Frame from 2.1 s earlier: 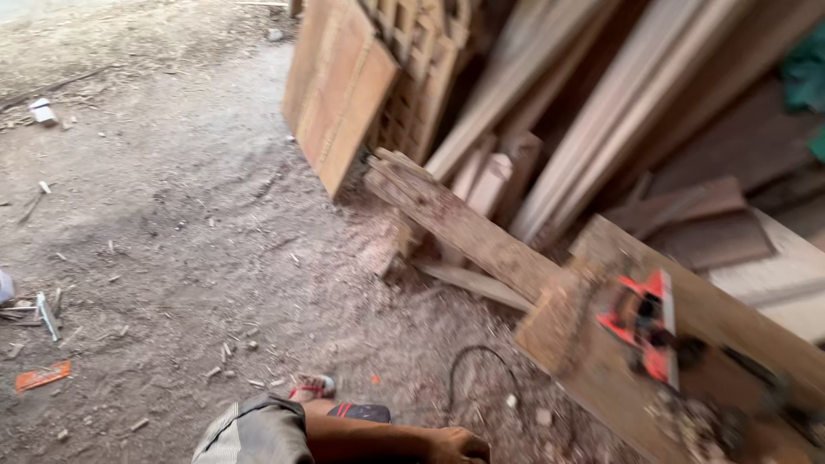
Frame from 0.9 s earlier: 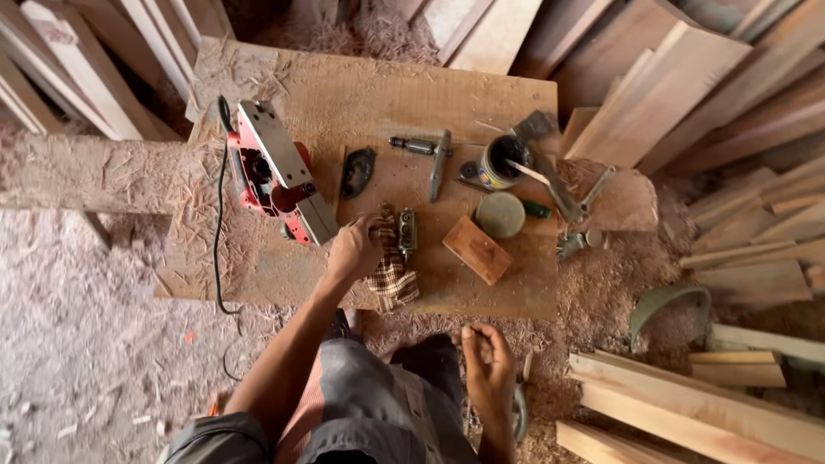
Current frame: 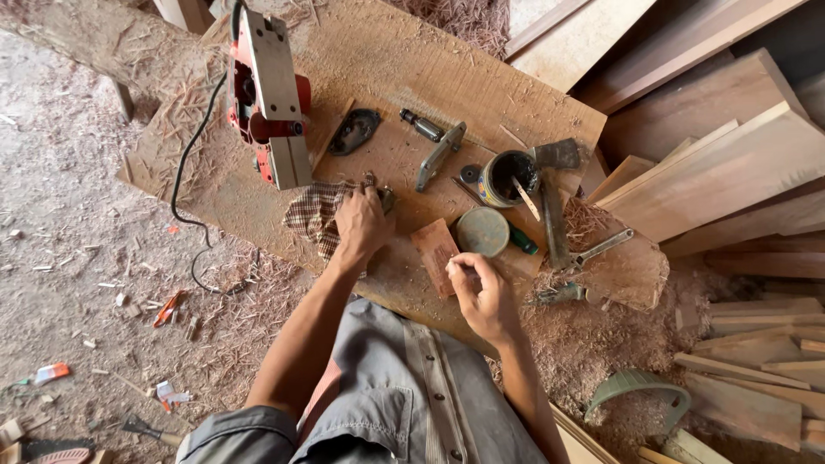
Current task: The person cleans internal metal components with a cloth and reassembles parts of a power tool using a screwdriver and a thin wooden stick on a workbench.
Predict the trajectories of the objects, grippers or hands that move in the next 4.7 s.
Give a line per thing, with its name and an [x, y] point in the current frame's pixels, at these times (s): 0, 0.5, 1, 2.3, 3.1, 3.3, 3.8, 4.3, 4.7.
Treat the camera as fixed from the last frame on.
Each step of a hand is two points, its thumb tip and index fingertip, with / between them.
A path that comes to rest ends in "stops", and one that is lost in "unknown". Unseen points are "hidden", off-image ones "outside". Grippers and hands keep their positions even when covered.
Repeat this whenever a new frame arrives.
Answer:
cylindrical metal cutter drum: [384, 201] [383, 225] [404, 244] [410, 230] [403, 240] [393, 253] [397, 249] [400, 246] [408, 236]
brown plaid cloth: [317, 219] [340, 203] stops
left hand: [391, 216]/[370, 199] [379, 228]/[376, 212] [412, 271]/[413, 238] [424, 261]/[440, 221] [415, 276]/[421, 235] [419, 280]/[417, 249] [420, 278]/[419, 250] [422, 273]/[420, 241] [421, 228]/[413, 216]
right hand: [454, 269]/[453, 263] [462, 260]/[457, 256] [437, 259]/[429, 251] [455, 258]/[455, 246] [427, 249]/[430, 239] [414, 251]/[420, 242] [401, 258]/[409, 246] [402, 255]/[406, 239] [410, 234]/[417, 219]

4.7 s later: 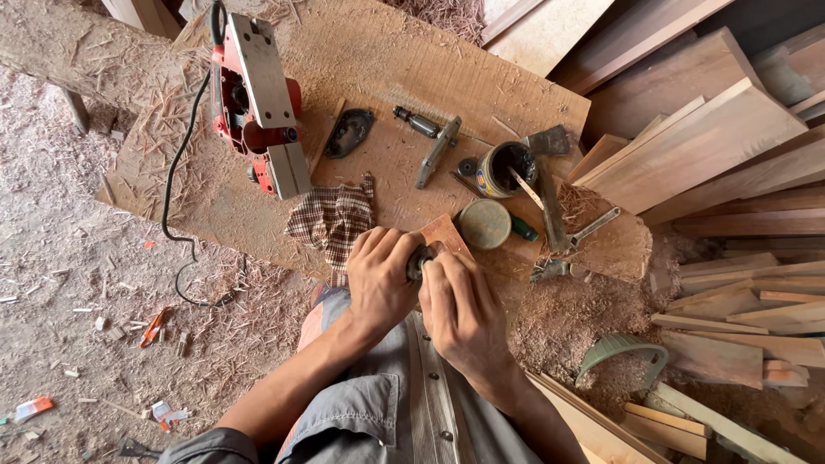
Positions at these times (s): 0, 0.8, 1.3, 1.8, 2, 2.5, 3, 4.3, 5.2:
cylindrical metal cutter drum: [419, 263] [409, 263] [404, 248] [391, 219] [389, 224] [388, 222] [394, 222] [409, 174] [408, 179]
thin wooden stick: [527, 188] [527, 188] [527, 188] [527, 188] [527, 188] [527, 188] [538, 166] [543, 139] [586, 152]
left hand: [429, 252]/[420, 241] [428, 270]/[419, 248] [409, 255]/[407, 239] [404, 233]/[399, 207] [405, 239]/[402, 206] [401, 236]/[403, 202] [407, 235]/[407, 201] [486, 172]/[473, 171] [413, 178]/[407, 191]
right hand: [426, 269]/[433, 255] [430, 269]/[426, 261] [426, 241]/[420, 243] [453, 217]/[453, 216] [451, 236]/[453, 232] [462, 248]/[464, 241] [532, 170]/[537, 166] [529, 141]/[526, 152] [599, 164]/[578, 171]

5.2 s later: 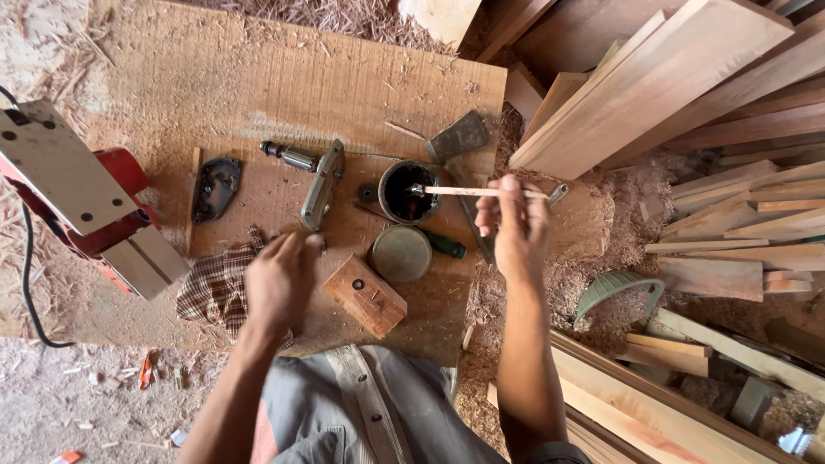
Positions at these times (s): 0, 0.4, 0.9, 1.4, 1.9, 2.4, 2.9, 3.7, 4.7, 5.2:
cylindrical metal cutter drum: [296, 252] [297, 253] [296, 258] [298, 258] [298, 257] [298, 257] [300, 260] [281, 297] [309, 400] [306, 413]
thin wooden stick: [477, 192] [441, 202] [482, 209] [448, 217] [475, 230] [471, 218] [506, 233] [543, 248] [438, 400] [434, 434]
left hand: [307, 241]/[309, 252] [300, 264]/[287, 232] [307, 273]/[291, 232] [305, 270]/[292, 232] [305, 271]/[293, 231] [306, 270]/[291, 231] [308, 271]/[291, 229] [298, 302]/[277, 263] [361, 380]/[340, 355] [365, 393]/[347, 362]
right hand: [508, 183]/[489, 191] [445, 201]/[441, 197] [513, 205]/[494, 208] [465, 218]/[453, 216] [509, 232]/[489, 228] [489, 218]/[477, 215] [551, 216]/[534, 228] [578, 261]/[558, 248] [493, 390]/[471, 382] [467, 440]/[454, 423]

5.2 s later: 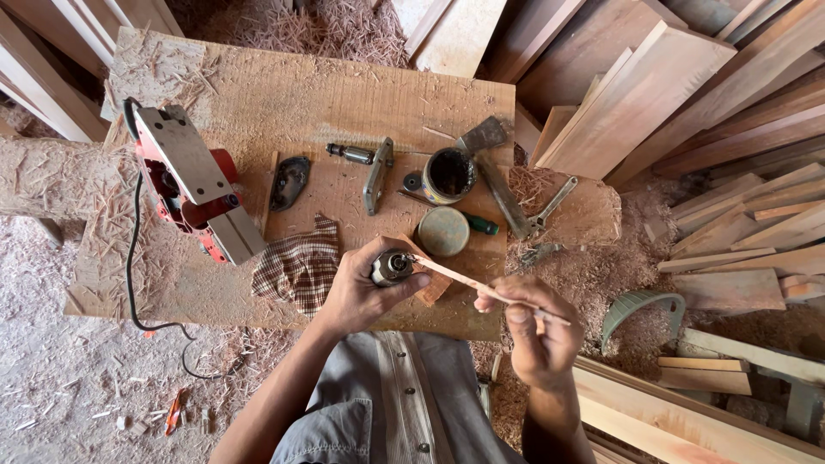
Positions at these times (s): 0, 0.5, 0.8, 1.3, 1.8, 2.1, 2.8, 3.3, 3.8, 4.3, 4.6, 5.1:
cylindrical metal cutter drum: [391, 267] [392, 267] [398, 270] [409, 278] [407, 278] [403, 274] [404, 268] [397, 263] [401, 270] stops
thin wooden stick: [487, 290] [434, 299] [476, 297] [501, 303] [496, 317] [472, 307] [453, 294] [431, 301] [467, 304] [465, 311] [462, 307] [494, 314]
left hand: [427, 284]/[413, 258] [428, 284]/[420, 260] [434, 288]/[421, 264] [427, 303]/[427, 256] [424, 301]/[421, 263] [425, 295]/[414, 258] [427, 291]/[417, 240] [423, 281]/[409, 235] [432, 292]/[410, 240] [430, 288]/[409, 234] [424, 280]/[406, 234] [434, 289]/[398, 252]
right hand: [512, 306]/[501, 294] [457, 364]/[461, 346] [533, 355]/[521, 338] [540, 330]/[526, 308] [536, 351]/[519, 332] [528, 340]/[515, 328] [490, 361]/[483, 333] [453, 374]/[454, 356] [511, 356]/[500, 326] [502, 356]/[493, 332] [503, 355]/[492, 327] [528, 344]/[514, 322]

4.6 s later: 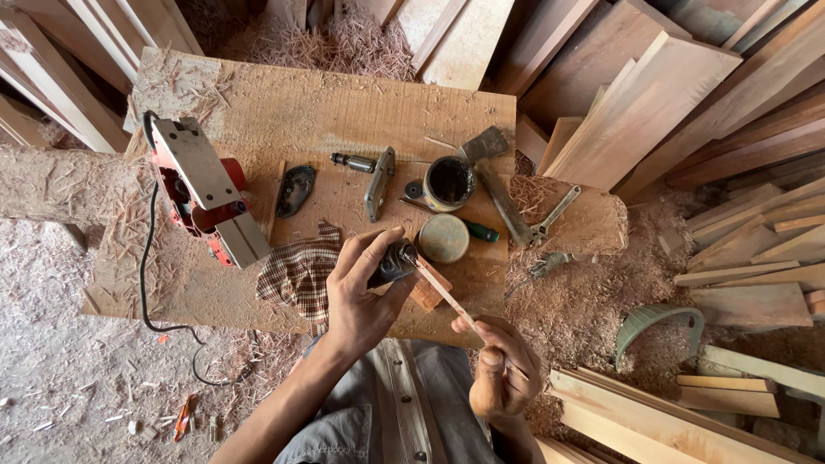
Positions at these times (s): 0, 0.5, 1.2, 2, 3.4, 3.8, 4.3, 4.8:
cylindrical metal cutter drum: [392, 263] [393, 269] [394, 295] [390, 312] [396, 327] stops
thin wooden stick: [452, 300] [485, 309] [498, 302] [471, 317] [482, 302] [470, 307] [479, 304] [480, 304]
left hand: [417, 274]/[398, 228] [425, 282]/[390, 244] [381, 296]/[412, 279] [377, 299]/[408, 306] [387, 314]/[417, 324] [382, 314]/[415, 325] [381, 321]/[415, 342] [388, 315]/[415, 329]
right hand: [492, 348]/[482, 321] [518, 339]/[505, 317] [538, 317]/[524, 306] [512, 337]/[500, 321] [522, 305]/[508, 299] [509, 311]/[494, 303] [518, 308]/[506, 301] [524, 308]/[508, 301]

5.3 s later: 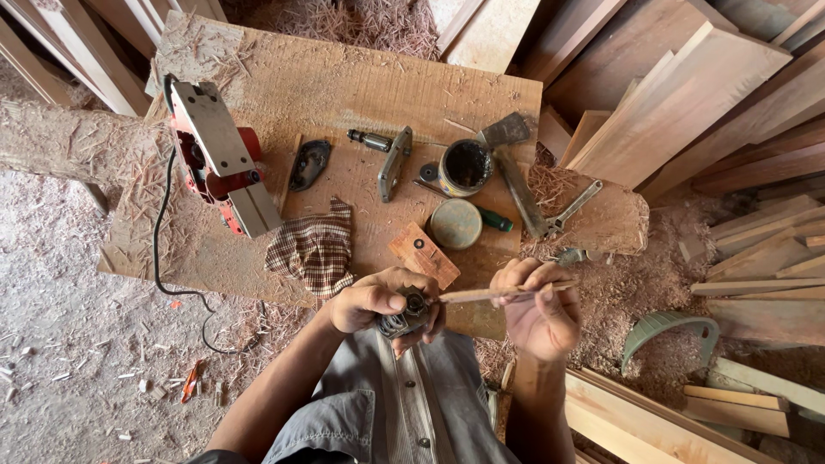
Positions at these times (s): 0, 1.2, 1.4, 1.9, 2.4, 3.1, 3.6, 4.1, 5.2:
cylindrical metal cutter drum: [404, 313] [350, 270] [339, 270] [326, 244] [324, 235] [311, 227] [314, 250] [331, 261] [361, 251]
thin wooden stick: [496, 293] [481, 169] [471, 165] stops
small black bearing seal ring: [419, 244] [419, 244] [419, 244] [404, 233] [329, 213] hidden hidden hidden hidden
left hand: [394, 299]/[423, 316] [363, 283]/[364, 258] [358, 276]/[354, 260] [340, 259]/[344, 234] [329, 256]/[340, 224] [316, 250]/[330, 214] [310, 237]/[339, 240] [334, 248]/[351, 252] [356, 236]/[372, 231]
right hand: [540, 293]/[527, 292] [485, 163]/[490, 164] [464, 185]/[509, 167] [409, 241]/[417, 237] [349, 228]/[352, 218] [322, 235]/[320, 216] [314, 248]/[318, 226] [330, 269]/[335, 245] [379, 255]/[365, 239]

